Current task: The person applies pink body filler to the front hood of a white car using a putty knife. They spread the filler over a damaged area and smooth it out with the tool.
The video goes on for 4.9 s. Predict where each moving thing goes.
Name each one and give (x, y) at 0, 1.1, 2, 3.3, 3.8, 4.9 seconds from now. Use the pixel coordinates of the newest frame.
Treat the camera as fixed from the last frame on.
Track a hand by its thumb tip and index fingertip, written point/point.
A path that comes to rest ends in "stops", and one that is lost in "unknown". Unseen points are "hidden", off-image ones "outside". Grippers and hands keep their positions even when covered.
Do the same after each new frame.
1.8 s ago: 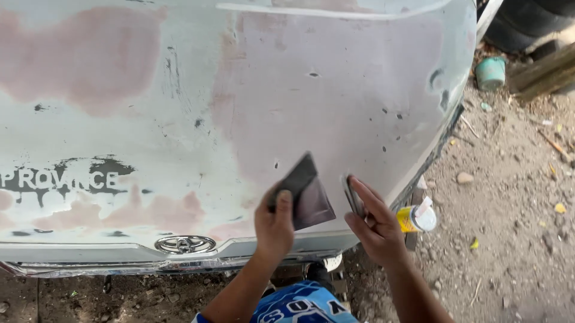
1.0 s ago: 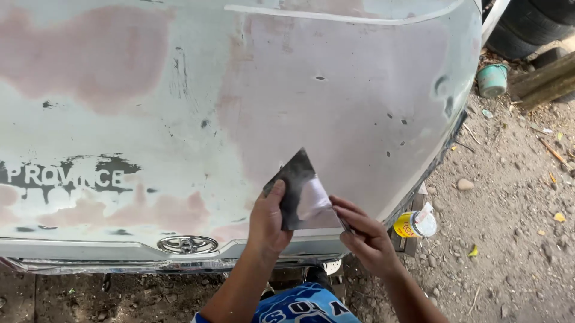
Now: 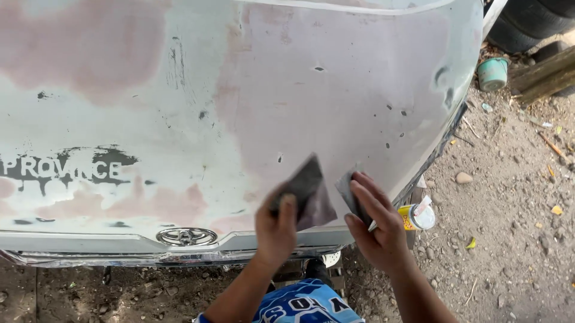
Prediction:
large metal spreader loaded with pink filler: (304, 195) (298, 185) (249, 169) (225, 176) (223, 179) (239, 199)
small metal putty spreader: (354, 194) (368, 215) (370, 204) (341, 190) (353, 222) (338, 281)
left hand: (290, 199)/(293, 184) (274, 186)/(286, 179) (225, 167)/(236, 157) (205, 172)/(215, 170) (203, 175)/(213, 168) (213, 196)/(224, 183)
right hand: (348, 218)/(350, 186) (362, 231)/(364, 200) (400, 200)/(377, 186) (366, 184)/(344, 166) (382, 219)/(361, 200) (369, 288)/(349, 261)

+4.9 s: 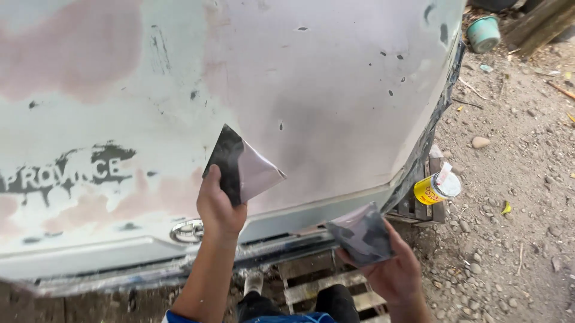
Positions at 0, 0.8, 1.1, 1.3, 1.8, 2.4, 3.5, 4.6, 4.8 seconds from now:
large metal spreader loaded with pink filler: (241, 167) (226, 127) (230, 129) (232, 130) (236, 130) (234, 131) (232, 132) (233, 131) (239, 137)
small metal putty spreader: (361, 235) (285, 125) (287, 126) (289, 141) (290, 113) (296, 147) (282, 108) (293, 152) (296, 137)
left hand: (212, 167)/(222, 153) (206, 121)/(215, 115) (210, 122)/(220, 116) (211, 123)/(222, 117) (215, 122)/(226, 118) (215, 123)/(225, 118) (214, 125)/(224, 119) (215, 125)/(226, 120) (223, 130)/(233, 124)
right hand: (395, 232)/(368, 214) (283, 136)/(284, 121) (283, 141)/(285, 124) (284, 157)/(287, 139) (290, 123)/(296, 109) (297, 155)/(300, 143) (292, 115)/(282, 105) (303, 157)/(292, 150) (297, 150)/(298, 128)

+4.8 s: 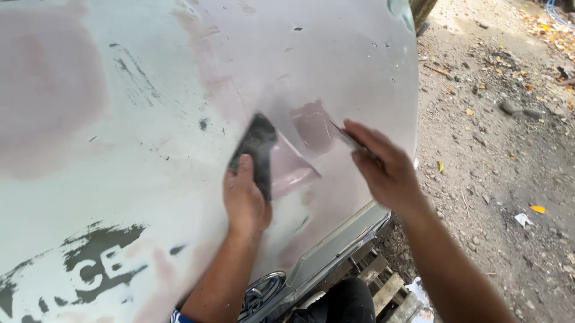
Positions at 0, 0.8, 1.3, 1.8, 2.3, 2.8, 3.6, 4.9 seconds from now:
large metal spreader loaded with pink filler: (270, 160) (332, 210) (330, 227) (312, 198) (235, 128) (238, 128) (242, 129) (244, 128)
small metal putty spreader: (350, 139) (358, 202) (373, 242) (361, 219) (352, 139) (307, 110) (329, 153) (309, 102)
left hand: (244, 156)/(254, 144) (328, 226)/(330, 203) (316, 221)/(325, 217) (295, 203)/(297, 187) (205, 130)/(212, 113) (209, 132)/(216, 119) (212, 131)/(220, 118) (214, 131)/(224, 119)
right hand: (357, 154)/(351, 126) (357, 240)/(352, 211) (375, 284)/(367, 258) (356, 256)/(356, 227) (357, 155)/(345, 134) (332, 115)/(308, 110) (350, 160)/(329, 153) (331, 105)/(309, 101)

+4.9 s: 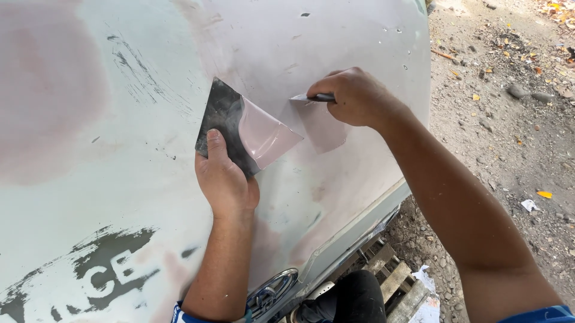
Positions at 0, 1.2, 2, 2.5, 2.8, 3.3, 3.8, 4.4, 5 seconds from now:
small metal putty spreader: (311, 97) (343, 161) (328, 86) (317, 91) (339, 94) (360, 127) (345, 93) (335, 95) (361, 128)
right hand: (334, 101)/(311, 96) (361, 162)/(339, 158) (353, 97)/(331, 81) (333, 97)/(316, 98) (361, 99)/(337, 101) (374, 130)/(355, 132) (368, 99)/(346, 88) (360, 96)/(339, 92) (377, 134)/(361, 128)

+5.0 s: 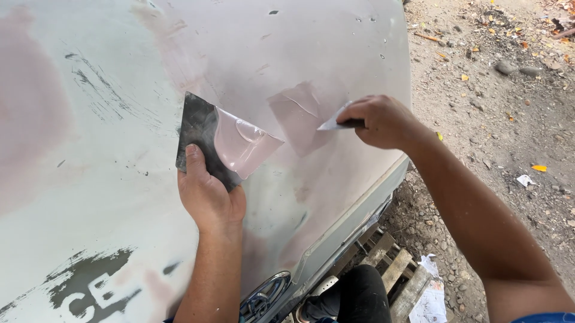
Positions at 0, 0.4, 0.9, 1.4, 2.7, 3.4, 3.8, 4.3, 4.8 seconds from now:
large metal spreader loaded with pink filler: (223, 140) (222, 142) (222, 138) (224, 139) (296, 214) (285, 246) (269, 242) (210, 216) (210, 218)
small metal putty spreader: (339, 119) (318, 105) (285, 93) (303, 116) (344, 231) (320, 271) (331, 265) (295, 68) (294, 132)
left hand: (189, 147)/(197, 130) (187, 149)/(196, 131) (187, 146)/(197, 129) (192, 146)/(200, 133) (266, 210)/(276, 200) (275, 276)/(267, 247) (236, 240)/(245, 223) (178, 226)/(188, 210) (179, 227)/(187, 207)
right hand: (356, 123)/(339, 120) (338, 106)/(316, 103) (313, 93)/(286, 92) (325, 121)/(301, 115) (357, 254)/(340, 219) (331, 309)/(312, 291) (335, 284)/(310, 267) (314, 74)/(296, 64) (311, 129)/(287, 132)

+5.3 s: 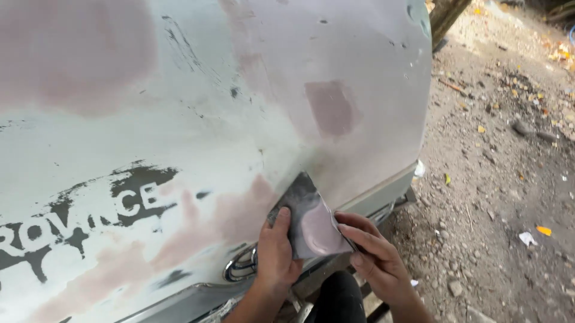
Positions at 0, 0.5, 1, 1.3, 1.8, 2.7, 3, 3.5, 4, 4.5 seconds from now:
large metal spreader loaded with pink filler: (308, 221) (334, 249) (339, 308) outside outside (328, 317) (326, 302) (368, 317) outside outside
small metal putty spreader: (345, 233) (350, 263) outside outside outside (307, 263) (290, 255) (284, 285) (289, 300) (312, 316)
left hand: (284, 208)/(292, 198) (328, 262)/(326, 241) (317, 299)/(322, 290) (304, 318)/(314, 307) (308, 321)/(313, 311) (291, 307)/(305, 296) (289, 307)/(302, 284) (273, 300)/(263, 271) (263, 292)/(272, 282) (300, 307)/(304, 291)
right hand: (356, 255)/(345, 226) (348, 300)/(337, 280) outside outside outside/(390, 313) outside outside/(318, 314) outside/(391, 300) outside/(378, 310) outside/(353, 315)

